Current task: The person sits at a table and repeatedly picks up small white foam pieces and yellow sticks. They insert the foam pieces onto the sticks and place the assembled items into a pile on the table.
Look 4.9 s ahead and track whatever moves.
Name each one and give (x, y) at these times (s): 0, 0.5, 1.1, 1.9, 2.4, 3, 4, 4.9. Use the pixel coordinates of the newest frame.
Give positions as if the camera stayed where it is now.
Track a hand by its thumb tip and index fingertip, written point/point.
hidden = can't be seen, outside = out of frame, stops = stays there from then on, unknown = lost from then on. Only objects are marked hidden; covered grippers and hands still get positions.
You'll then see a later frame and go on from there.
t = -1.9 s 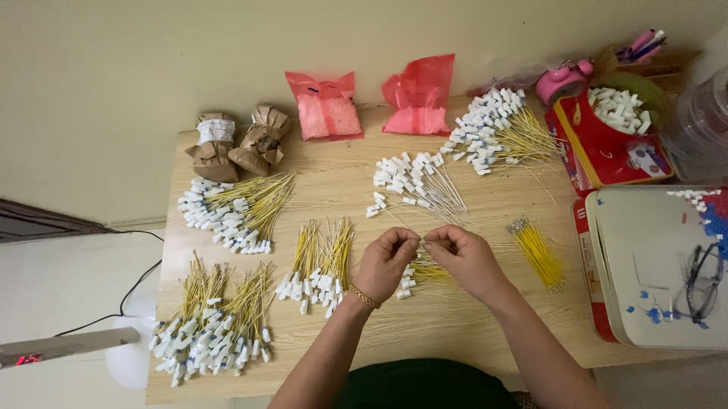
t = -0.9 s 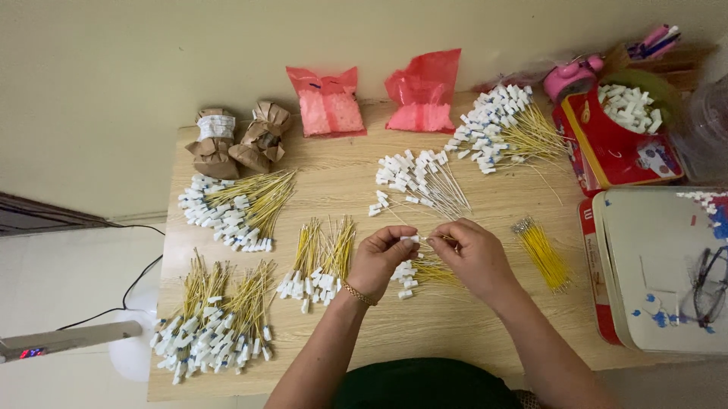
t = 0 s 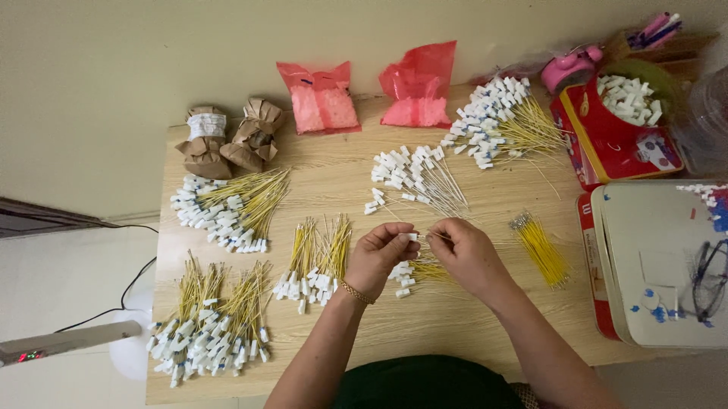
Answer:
white piece on a thin stem: (378, 195) (378, 195) (378, 195) (378, 195) (378, 194) (384, 206) (415, 246) (412, 265)
left hand: (404, 237)/(408, 227) (405, 237)/(408, 229) (410, 247)/(412, 240) (384, 209)/(382, 208) (379, 204)/(383, 205) (387, 214)/(390, 204) (411, 249)/(414, 237) (397, 273)/(394, 247)
right hand: (431, 242)/(434, 241) (433, 242)/(432, 241) (426, 251)/(428, 250) (447, 237)/(451, 231) (442, 247)/(438, 245) (440, 231)/(437, 227) (429, 250)/(429, 249) (428, 263)/(430, 265)

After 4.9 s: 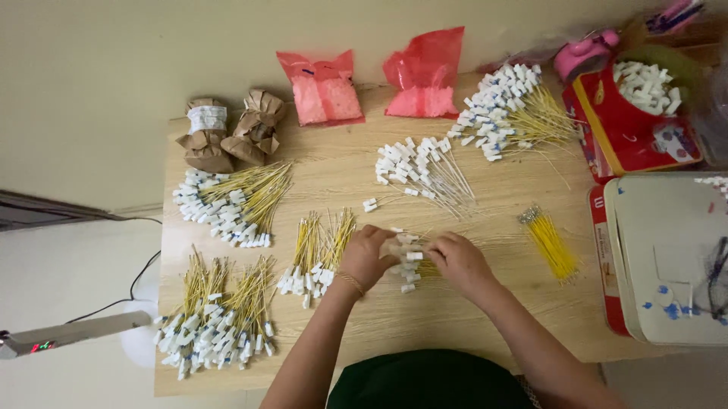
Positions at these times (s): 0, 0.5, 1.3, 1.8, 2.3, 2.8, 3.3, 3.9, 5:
white piece on a thin stem: hidden hidden hidden hidden (386, 177) (410, 217) (416, 232) (417, 232) (424, 240)
small bunch of yellow sticks: hidden hidden hidden (572, 208) (576, 207) (515, 206) (447, 230) (448, 233) (437, 235)
left hand: (399, 263)/(396, 237) (382, 244)/(379, 241) (381, 200)/(377, 193) (380, 187)/(382, 184) (384, 188)/(383, 182) (417, 228)/(412, 211) (408, 230)/(412, 224) (407, 228)/(411, 223) (417, 234)/(417, 234)
right hand: (431, 253)/(433, 255) (465, 246)/(459, 244) (554, 229)/(558, 232) (575, 214)/(580, 212) (562, 208)/(562, 221) (492, 209)/(491, 207) (440, 239)/(442, 234) (439, 242)/(441, 239) (437, 245)/(435, 239)

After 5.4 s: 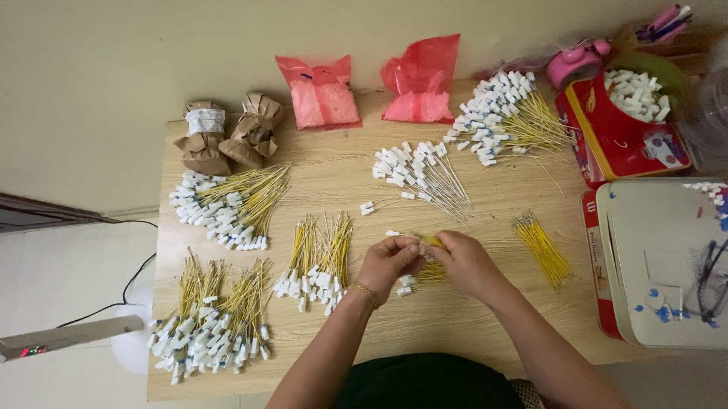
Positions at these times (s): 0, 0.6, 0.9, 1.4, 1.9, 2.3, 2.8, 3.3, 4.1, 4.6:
white piece on a thin stem: (407, 195) (407, 195) (407, 202) (410, 233) (417, 241) (418, 242) (423, 243) hidden hidden hidden
white piece on a thin stem: (424, 197) (424, 197) (424, 197) (424, 197) (424, 197) (424, 197) (424, 197) (424, 197) (414, 219) (407, 240)
small bunch of yellow sticks: (433, 241) (466, 226) (478, 223) (454, 233) (452, 239) (449, 235) (442, 238) (477, 227) (462, 224) (449, 240)
left hand: (415, 247)/(414, 244) (405, 204)/(403, 196) (407, 208)/(406, 200) (411, 233)/(411, 222) (408, 236)/(411, 227) (410, 238)/(414, 230) (418, 241)/(418, 236) (417, 224)/(415, 216) (418, 226)/(420, 216) (399, 243)/(400, 230)
right hand: (433, 255)/(438, 254) (461, 236)/(465, 238) (462, 233)/(461, 229) (434, 242)/(433, 234) (437, 247)/(440, 244) (440, 246)/(437, 243) (435, 248)/(437, 249) (475, 225)/(473, 231) (447, 236)/(448, 233) (431, 254)/(428, 245)

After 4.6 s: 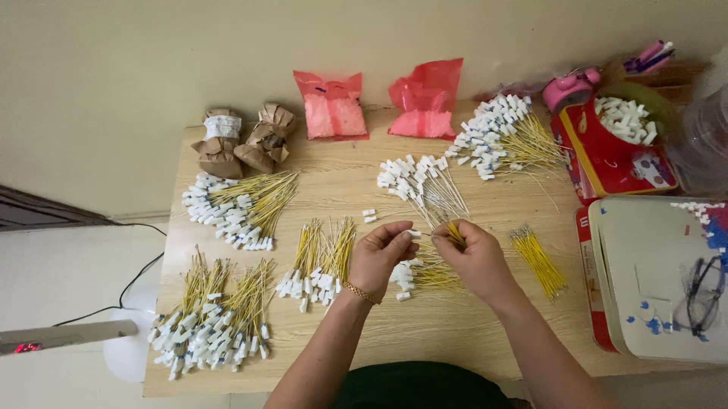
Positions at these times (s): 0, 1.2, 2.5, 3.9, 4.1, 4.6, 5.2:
white piece on a thin stem: (413, 233) (415, 237) (425, 252) hidden hidden hidden hidden
white piece on a thin stem: hidden hidden hidden hidden hidden (418, 191) (421, 238)
small bunch of yellow sticks: (454, 232) (452, 233) (439, 246) (472, 239) (467, 239) (469, 227) (442, 237)
left hand: (406, 236)/(407, 224) (411, 238)/(408, 223) (423, 255)/(422, 243) (415, 197)/(418, 201) (418, 197)/(421, 201) (415, 193)/(418, 187) (419, 240)/(423, 236)
right hand: (437, 244)/(434, 236) (440, 241)/(444, 235) (436, 256)/(440, 257) (463, 246)/(461, 246) (461, 246)/(458, 247) (457, 236)/(457, 235) (430, 246)/(430, 242)

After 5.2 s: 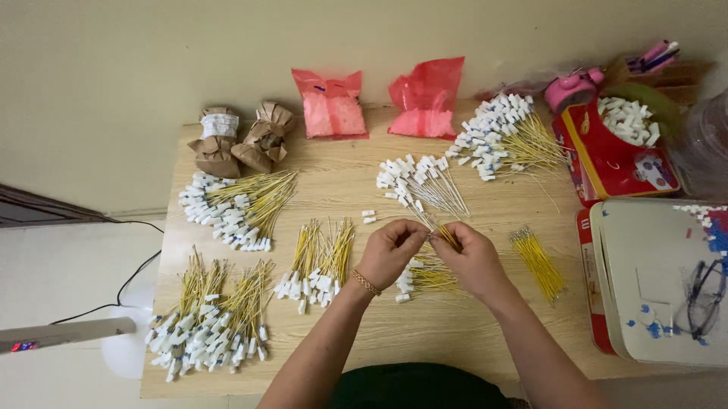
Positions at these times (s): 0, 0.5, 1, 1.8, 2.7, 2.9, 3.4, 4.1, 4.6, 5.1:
white piece on a thin stem: hidden hidden hidden hidden hidden hidden (408, 202) (411, 220) (421, 237) (424, 250)
small bunch of yellow sticks: (447, 235) (451, 234) (455, 236) (447, 235) (435, 246) (443, 243) (460, 236) (452, 227) (450, 241) (450, 244)
left hand: (424, 237)/(428, 233) (422, 240)/(425, 238) (414, 236)/(417, 232) (414, 237)/(417, 231) (410, 239)/(412, 229) (401, 210)/(404, 206) (405, 212)/(404, 208) (415, 225)/(408, 212) (423, 242)/(420, 227) (421, 247)/(417, 236)
right hand: (436, 244)/(436, 240) (436, 241)/(437, 237) (440, 244)/(440, 243) (441, 242)/(439, 248) (440, 248)/(434, 248) (446, 252)/(444, 253) (451, 243)/(449, 246) (441, 233)/(442, 230) (441, 250)/(447, 244) (439, 257)/(436, 256)

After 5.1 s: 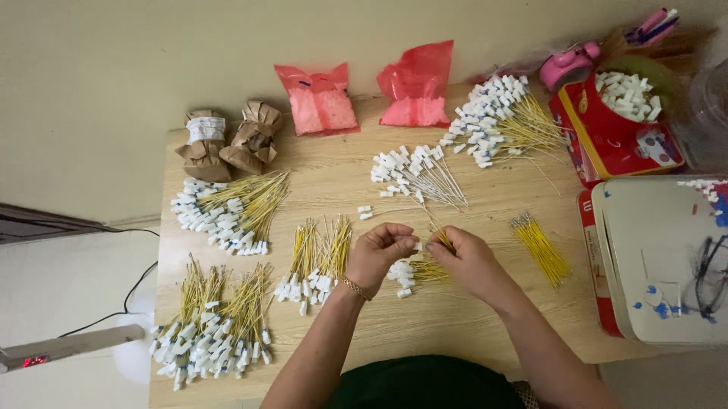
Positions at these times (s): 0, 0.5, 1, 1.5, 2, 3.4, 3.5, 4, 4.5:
white piece on a thin stem: (364, 209) (364, 209) (364, 209) hidden hidden (403, 236) stops
small bunch of yellow sticks: (444, 239) (435, 244) (433, 243) (458, 223) (457, 226) (442, 233) stops
left hand: (414, 243)/(410, 231) (414, 250)/(409, 242) (415, 251)/(411, 244) (381, 222)/(379, 218) (370, 224)/(371, 221) (408, 240)/(408, 225) (406, 239)/(405, 222) (397, 233)/(400, 220) (398, 230)/(401, 224)
right hand: (433, 253)/(430, 251) (429, 253)/(435, 259) (431, 254)/(435, 257) (453, 223)/(454, 224) (443, 233)/(439, 232) (427, 244)/(428, 239) stops

